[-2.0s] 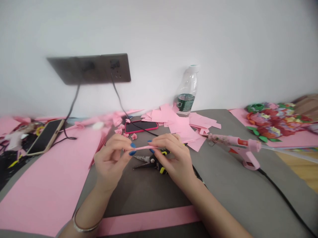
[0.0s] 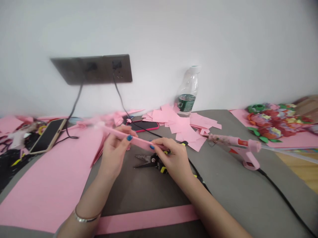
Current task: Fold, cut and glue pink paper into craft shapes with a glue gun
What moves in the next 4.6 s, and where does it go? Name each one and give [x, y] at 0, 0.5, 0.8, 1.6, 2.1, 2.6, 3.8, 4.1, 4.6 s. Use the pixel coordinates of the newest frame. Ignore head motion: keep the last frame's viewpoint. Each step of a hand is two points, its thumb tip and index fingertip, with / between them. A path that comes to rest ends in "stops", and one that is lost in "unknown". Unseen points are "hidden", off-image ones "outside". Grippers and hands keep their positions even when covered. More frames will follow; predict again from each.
tapered pink paper strip: [130, 139] [122, 139] [121, 137] [116, 133] [121, 141] [128, 146] [137, 158] stops
black and yellow scissors: [156, 161] [156, 161] [156, 161] [201, 168] [182, 158] [182, 198] [175, 190] stops
left hand: [131, 134]/[129, 130] [135, 136]/[136, 137] [130, 133]/[132, 132] [118, 131]/[119, 127] [130, 135]/[131, 151] [138, 142]/[143, 155] [150, 153]/[152, 169] [150, 153]/[153, 170] [151, 153]/[154, 172]
right hand: [154, 143]/[150, 147] [156, 140]/[153, 142] [165, 144]/[160, 134] [201, 181]/[183, 158] [178, 165]/[174, 159] [178, 211]/[176, 213] [169, 205]/[165, 201] [169, 203]/[168, 203] [167, 202]/[170, 208]

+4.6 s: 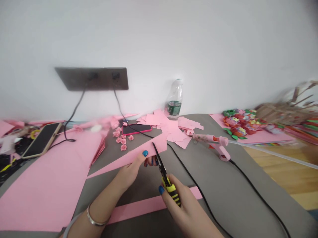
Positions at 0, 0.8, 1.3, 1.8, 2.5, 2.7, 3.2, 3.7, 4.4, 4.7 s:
tapered pink paper strip: [134, 155] [131, 156] [133, 160] [134, 159] [145, 154] [157, 149] [145, 175] stops
black and yellow scissors: [166, 180] [169, 175] [180, 153] [162, 154] [165, 159] stops
rectangular pink paper strip: [151, 205] [151, 205] [151, 205] [151, 205] [151, 205] [151, 205] [156, 207] [162, 237] outside [192, 215]
left hand: [146, 149]/[149, 166] [150, 152]/[147, 168] [143, 159]/[127, 177] [147, 162]/[134, 179] [161, 170]/[153, 175] [161, 170]/[150, 178] [136, 210]/[142, 203] [133, 222]/[135, 231] [142, 204]/[143, 206] [138, 208]/[148, 205]
right hand: [160, 188]/[163, 194] [164, 178]/[159, 184] [174, 162]/[174, 154] [160, 162]/[160, 145] [166, 167]/[163, 158] [174, 164]/[171, 157] [166, 190]/[160, 188] [186, 227]/[179, 234] [169, 222]/[159, 228] [179, 205]/[163, 202]

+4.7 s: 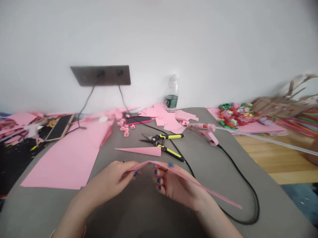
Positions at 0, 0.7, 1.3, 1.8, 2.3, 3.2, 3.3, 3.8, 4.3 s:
rectangular pink paper strip: [174, 170] [171, 161] [170, 178] [160, 176] [161, 175] [160, 170] [161, 170] [163, 176] [161, 179]
left hand: [137, 172]/[145, 172] [159, 179]/[160, 183] [163, 182]/[167, 178] [156, 171]/[170, 183] [163, 177]/[172, 179] [160, 177]/[165, 184] [159, 180]/[162, 188] [152, 193]/[158, 198] [156, 197]/[156, 208]
right hand: [165, 165]/[155, 167] [164, 152]/[158, 159] [166, 155]/[159, 154] [161, 155]/[160, 158] [160, 156]/[160, 158] [167, 150]/[165, 162] [169, 151]/[163, 165] [175, 161]/[167, 166] [163, 176]/[167, 171]

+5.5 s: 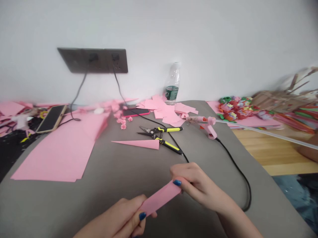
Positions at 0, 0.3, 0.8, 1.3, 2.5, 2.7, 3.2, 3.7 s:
black and yellow scissors: [157, 134] [157, 134] [157, 134] [157, 134] [157, 134] [157, 134] [157, 134] [162, 131]
rectangular pink paper strip: [160, 198] [151, 179] [157, 163] [160, 171] [149, 191] [149, 191] [133, 176] [124, 173]
left hand: [145, 212]/[149, 227] [151, 186]/[160, 188] [154, 174]/[160, 188] [154, 184]/[161, 201] [139, 197]/[141, 220] [142, 196]/[144, 210] [138, 167]/[143, 166] [126, 162]/[139, 159]
right hand: [174, 177]/[184, 194] [156, 165]/[162, 178] [155, 150]/[161, 162] [152, 167]/[156, 189] [162, 165]/[176, 180] [158, 167]/[173, 182] [167, 145]/[165, 137] [171, 140]/[167, 127]

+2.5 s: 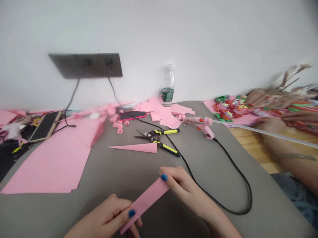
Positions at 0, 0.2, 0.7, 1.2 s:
rectangular pink paper strip: [148, 199] [148, 199] [130, 183] [121, 181]
left hand: [138, 206]/[141, 230] [140, 205]/[144, 220] [135, 174]/[141, 171] [123, 170]/[137, 165]
right hand: [160, 172]/[175, 186] [155, 173]/[172, 188] [165, 148]/[163, 140] [169, 143]/[164, 130]

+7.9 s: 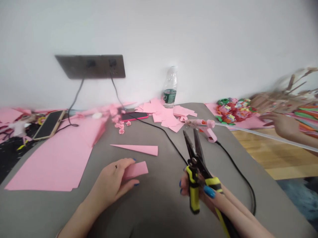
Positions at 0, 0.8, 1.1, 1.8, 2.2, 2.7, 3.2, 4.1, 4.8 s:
rectangular pink paper strip: [134, 171] [132, 170] [129, 170] [140, 163] [148, 161] [148, 166] [151, 172] [131, 169] [142, 171]
left hand: [135, 174]/[135, 163] [122, 173]/[131, 160] [111, 175]/[119, 168] [126, 170]/[130, 162] [134, 165]/[137, 163] [133, 172]/[135, 168] [136, 177]/[139, 187] [116, 178]/[119, 166] [128, 174]/[136, 167]

